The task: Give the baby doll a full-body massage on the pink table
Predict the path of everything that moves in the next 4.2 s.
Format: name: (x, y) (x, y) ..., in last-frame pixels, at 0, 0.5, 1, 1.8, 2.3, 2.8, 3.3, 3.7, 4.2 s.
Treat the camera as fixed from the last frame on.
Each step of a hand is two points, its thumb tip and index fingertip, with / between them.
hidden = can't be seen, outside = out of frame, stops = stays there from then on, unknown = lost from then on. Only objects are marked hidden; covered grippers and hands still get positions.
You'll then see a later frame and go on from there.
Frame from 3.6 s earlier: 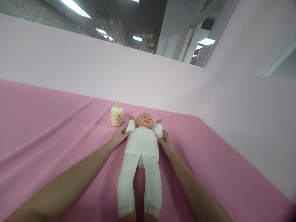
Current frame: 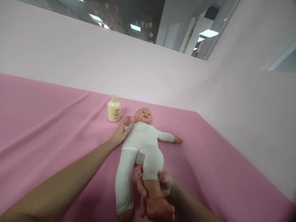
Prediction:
left hand: (131, 126)/(131, 122) (125, 122)/(122, 119) (131, 129)/(134, 122) (129, 125)/(127, 122) (128, 124)/(123, 119) (130, 127)/(128, 122) (130, 131)/(138, 126) (133, 131)/(135, 125) (127, 123)/(125, 120)

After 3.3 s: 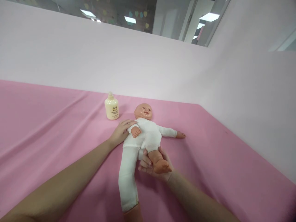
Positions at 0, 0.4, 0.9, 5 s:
left hand: (130, 129)/(137, 123) (132, 128)/(134, 121) (126, 120)/(124, 117) (125, 120)/(126, 118)
right hand: (158, 144)/(146, 154) (159, 145)/(146, 154) (163, 203)/(145, 196) (166, 197)/(145, 189)

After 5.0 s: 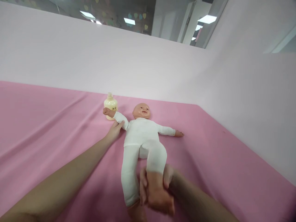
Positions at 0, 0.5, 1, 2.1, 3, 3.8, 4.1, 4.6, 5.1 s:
left hand: (125, 120)/(125, 119) (126, 121)/(125, 118) (130, 127)/(134, 121) unknown
right hand: (165, 195)/(144, 188) (151, 200)/(137, 190) (156, 146)/(145, 152) unknown

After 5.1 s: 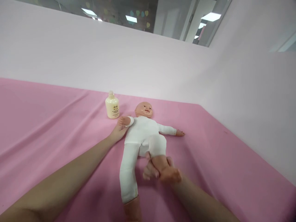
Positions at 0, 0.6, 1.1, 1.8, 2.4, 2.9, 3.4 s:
left hand: (131, 124)/(132, 118) (131, 127)/(137, 121) (131, 126)/(137, 118) (132, 127)/(137, 120) (132, 127)/(138, 120) (130, 122)/(132, 117) (127, 121)/(124, 114)
right hand: (163, 155)/(145, 157) (158, 142)/(146, 146) (157, 142)/(145, 146) (155, 142)/(144, 146) (154, 141)/(145, 148) (160, 156)/(142, 159) (162, 187)/(138, 187)

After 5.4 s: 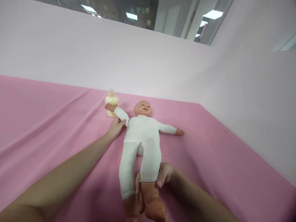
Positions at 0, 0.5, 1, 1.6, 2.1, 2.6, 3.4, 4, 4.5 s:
left hand: (126, 119)/(125, 115) (128, 122)/(126, 115) (131, 124)/(136, 119) (130, 123)/(133, 118) (125, 119)/(125, 115) (127, 120)/(126, 117) (131, 124)/(134, 118) unknown
right hand: (156, 184)/(142, 189) (164, 199)/(132, 184) (154, 139)/(146, 144) (157, 153)/(139, 158) (159, 184)/(132, 182) unknown

